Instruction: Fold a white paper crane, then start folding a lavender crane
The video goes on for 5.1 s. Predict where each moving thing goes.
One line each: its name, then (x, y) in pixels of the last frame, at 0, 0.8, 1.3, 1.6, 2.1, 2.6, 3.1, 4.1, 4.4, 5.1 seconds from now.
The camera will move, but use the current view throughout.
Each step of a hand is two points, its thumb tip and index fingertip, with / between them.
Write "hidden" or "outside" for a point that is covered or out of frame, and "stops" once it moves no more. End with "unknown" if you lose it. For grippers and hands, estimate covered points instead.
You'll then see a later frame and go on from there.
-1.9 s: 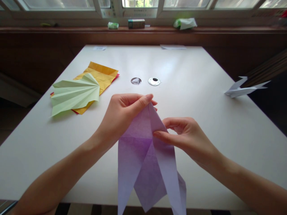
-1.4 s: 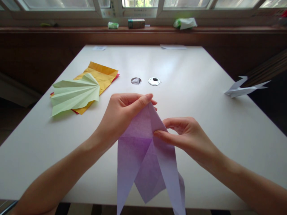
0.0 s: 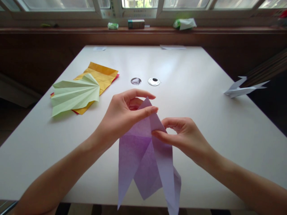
lavender folded origami paper: (148, 148) (148, 145) (147, 142) (147, 142) (144, 131) (148, 133) (149, 132) (150, 128) stops
left hand: (163, 109)/(157, 99) (166, 116)/(159, 114) (160, 120)/(156, 125) (161, 118)/(158, 122) (155, 112)/(151, 115) (151, 126)/(150, 126) (146, 120)/(146, 110) (145, 136)/(151, 131) stops
right hand: (153, 131)/(154, 136) (154, 130)/(156, 137) (157, 128)/(157, 133) (160, 123)/(161, 131) (159, 122)/(158, 124) (154, 125)/(153, 128) (154, 122)/(152, 123) (155, 121)/(152, 124) (155, 121)/(156, 123) (159, 124)/(161, 121)

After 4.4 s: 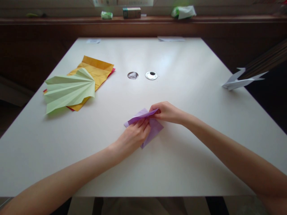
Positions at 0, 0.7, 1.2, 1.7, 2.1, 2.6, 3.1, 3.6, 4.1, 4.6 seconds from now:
lavender folded origami paper: (148, 122) (147, 122) (148, 121) (148, 119) (146, 118) (145, 117) (146, 114) (144, 122) (144, 124) (144, 127)
left hand: (143, 129)/(149, 125) (143, 130)/(148, 125) (144, 130)/(149, 125) (144, 131)/(150, 126) (149, 135)/(152, 123) (152, 135)/(153, 125) (156, 133)/(155, 123) (153, 151)/(149, 136) (149, 160)/(146, 145) (146, 162)/(143, 154)
right hand: (152, 115)/(153, 118) (156, 118)/(159, 115) stops

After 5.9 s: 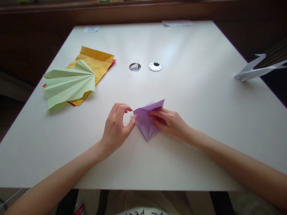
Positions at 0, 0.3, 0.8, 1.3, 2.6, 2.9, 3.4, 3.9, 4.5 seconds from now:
left hand: (134, 116)/(132, 114) (140, 115)/(134, 118) (140, 117)/(135, 122) (145, 117)/(139, 123) (144, 123)/(145, 122) (140, 132)/(147, 125) (139, 133)/(148, 126) (146, 146)/(152, 134) (145, 150)/(151, 136)
right hand: (154, 119)/(148, 116) (153, 119)/(147, 115) (152, 119)/(149, 119) (150, 119)/(147, 120) (148, 118)/(151, 121) (148, 118)/(151, 119) (151, 117)/(151, 119) stops

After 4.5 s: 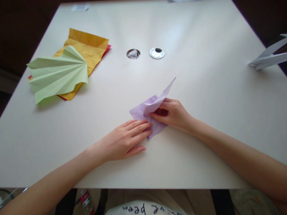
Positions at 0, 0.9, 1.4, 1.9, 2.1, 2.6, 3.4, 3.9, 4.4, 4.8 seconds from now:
left hand: (144, 148)/(152, 133) (144, 143)/(149, 139) (142, 140)/(150, 135) (143, 141)/(150, 135) (143, 141)/(150, 136) (142, 137)/(151, 130) (140, 134)/(148, 126) (140, 135)/(148, 126) (139, 137)/(149, 131) (137, 140)/(146, 136)

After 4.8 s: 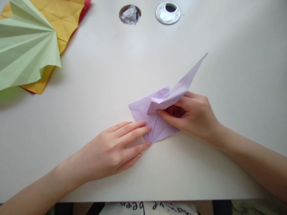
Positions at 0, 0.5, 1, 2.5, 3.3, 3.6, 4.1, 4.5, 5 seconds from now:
left hand: (138, 151)/(150, 145) (136, 167)/(152, 152) (138, 155)/(151, 140) (140, 155)/(150, 139) (140, 154)/(152, 135) (141, 156)/(152, 135) (140, 156)/(149, 140) (138, 157)/(149, 144) (136, 160)/(149, 141)

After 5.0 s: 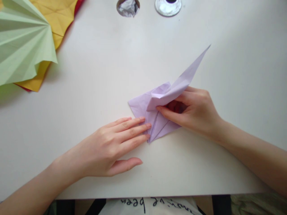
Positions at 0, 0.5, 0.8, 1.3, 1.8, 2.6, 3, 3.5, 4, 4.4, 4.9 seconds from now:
left hand: (137, 157)/(149, 138) (138, 155)/(149, 138) (138, 153)/(149, 138) (137, 153)/(148, 139) (138, 152)/(150, 137) (132, 158)/(148, 143) (132, 155)/(147, 143) (143, 148)/(153, 130) (142, 147)/(154, 131) (142, 144)/(155, 128) (144, 147)/(154, 128)
right hand: (161, 106)/(162, 108) (161, 106)/(163, 108) (161, 106)/(162, 108) (162, 106)/(164, 109) (162, 106)/(164, 109) (162, 106)/(165, 109) (162, 106)/(165, 109) (161, 106)/(167, 109) (162, 106)/(168, 110) (163, 106)/(168, 111) (163, 106)/(166, 109)

